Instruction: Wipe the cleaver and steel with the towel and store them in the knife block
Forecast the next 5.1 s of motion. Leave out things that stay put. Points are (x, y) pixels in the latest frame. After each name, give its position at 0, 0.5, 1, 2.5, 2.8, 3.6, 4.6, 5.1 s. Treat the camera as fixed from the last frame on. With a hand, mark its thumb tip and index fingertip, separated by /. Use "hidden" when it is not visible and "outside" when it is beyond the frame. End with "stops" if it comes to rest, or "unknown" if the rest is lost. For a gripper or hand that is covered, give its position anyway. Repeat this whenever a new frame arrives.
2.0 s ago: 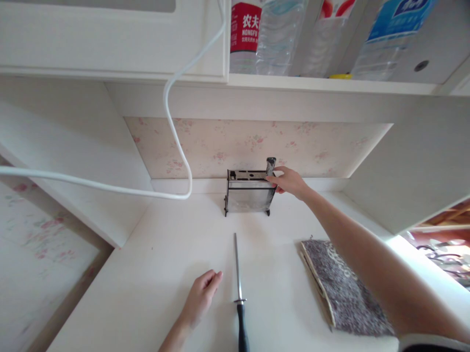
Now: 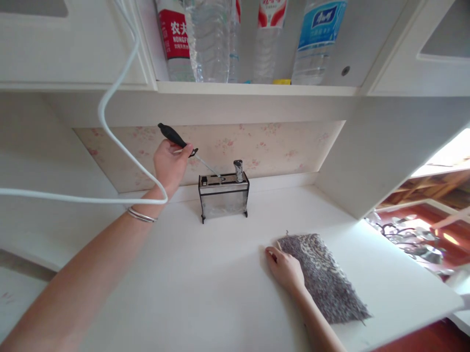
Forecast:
black-handled honing steel: (193, 153) (203, 146) (218, 142) (224, 162) (222, 167) (223, 171) (269, 161) (287, 166)
steel cleaver: (239, 171) (239, 171) (239, 171) (239, 171) (239, 171) (239, 171) (288, 158) (304, 163)
black and steel knife block: (224, 197) (224, 197) (224, 197) (224, 197) (224, 197) (224, 197) (265, 187) (284, 190)
left hand: (193, 145)/(185, 143) (205, 139)/(196, 136) (221, 134)/(216, 130) (229, 160)/(223, 157) (227, 173)/(222, 173) (194, 188)/(194, 187) unknown
right hand: (269, 253)/(266, 253) (268, 252)/(266, 253) (269, 252)/(267, 253) (270, 253)/(267, 253) (270, 252)/(267, 253) (261, 228)/(257, 227) (285, 168)/(286, 165) (306, 171)/(305, 171)

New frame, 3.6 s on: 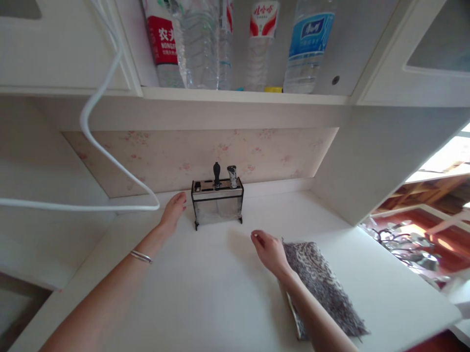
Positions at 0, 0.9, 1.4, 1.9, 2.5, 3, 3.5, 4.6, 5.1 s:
black-handled honing steel: (217, 177) (263, 168) (281, 172) stops
steel cleaver: (233, 177) (282, 165) (298, 170) (299, 171) stops
black and steel knife block: (218, 202) (259, 193) (278, 197) stops
right hand: (254, 237)/(251, 235) (278, 175)/(280, 171) (300, 178)/(299, 177) (295, 186)/(299, 181) (304, 289)/(299, 266) (227, 294)/(224, 293) (194, 309)/(189, 309) (195, 303)/(189, 303) (196, 302)/(189, 304)

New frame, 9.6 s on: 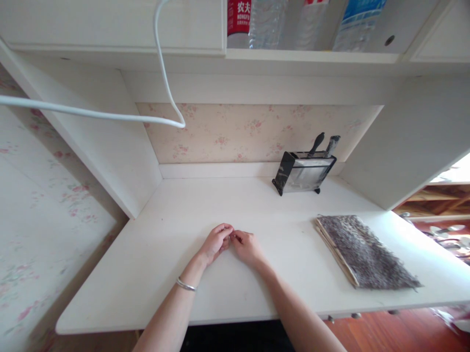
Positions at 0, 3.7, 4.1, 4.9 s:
black-handled honing steel: (316, 146) (241, 144) stops
steel cleaver: (332, 147) (256, 145) stops
black and steel knife block: (304, 173) (240, 169) stops
left hand: (234, 229)/(233, 232) (227, 176)/(224, 157) (222, 189)/(220, 175) (226, 241)/(230, 234)
right hand: (233, 237)/(228, 239) (261, 156)/(258, 159) (262, 169)/(262, 169) (257, 235)/(252, 237)

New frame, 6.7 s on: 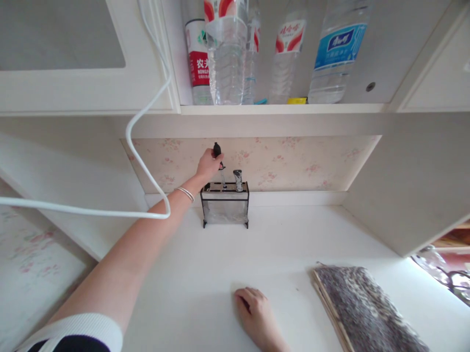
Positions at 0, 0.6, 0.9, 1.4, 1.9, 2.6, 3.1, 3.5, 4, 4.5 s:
black-handled honing steel: (221, 165) (224, 146) (229, 154) (178, 233) (122, 296) (116, 300) (113, 302) (112, 304) stops
steel cleaver: (239, 181) (239, 181) (239, 181) (239, 181) (239, 181) (235, 175) (215, 170) (159, 248) (147, 282) (150, 282)
left hand: (222, 153)/(218, 154) (225, 132)/(222, 129) (234, 156)/(233, 145) (171, 267)/(184, 269) (108, 337)/(132, 321) (117, 343)/(125, 318) (110, 339)/(121, 314) (109, 340)/(120, 316) (108, 337)/(116, 315) (106, 336)/(117, 313)
right hand: (238, 295)/(233, 300) (239, 291)/(233, 296) (239, 293)/(234, 297) (238, 257)/(234, 255) (235, 183)/(248, 172) (234, 168)/(236, 164) (216, 165)/(220, 156) (168, 269)/(147, 269) (143, 320)/(135, 320) (151, 324)/(141, 326)

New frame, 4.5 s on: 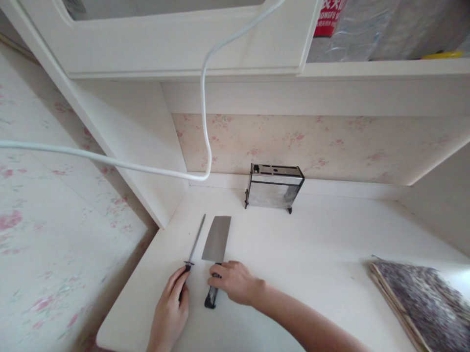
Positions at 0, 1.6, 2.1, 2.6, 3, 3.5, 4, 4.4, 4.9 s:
black and steel knife block: (273, 187) (272, 187) (239, 180) (228, 183) stops
gray patterned towel: (423, 305) (423, 305) (423, 305) (423, 305) (423, 305) (447, 310) (327, 289) (263, 278) (255, 284)
left hand: (185, 287)/(189, 271) (252, 170)/(255, 171) unknown
right hand: (220, 284)/(212, 285) (296, 174)/(294, 175) (260, 171)/(257, 170) (243, 175)/(244, 171) (248, 183)/(250, 175) (369, 280)/(382, 264) unknown

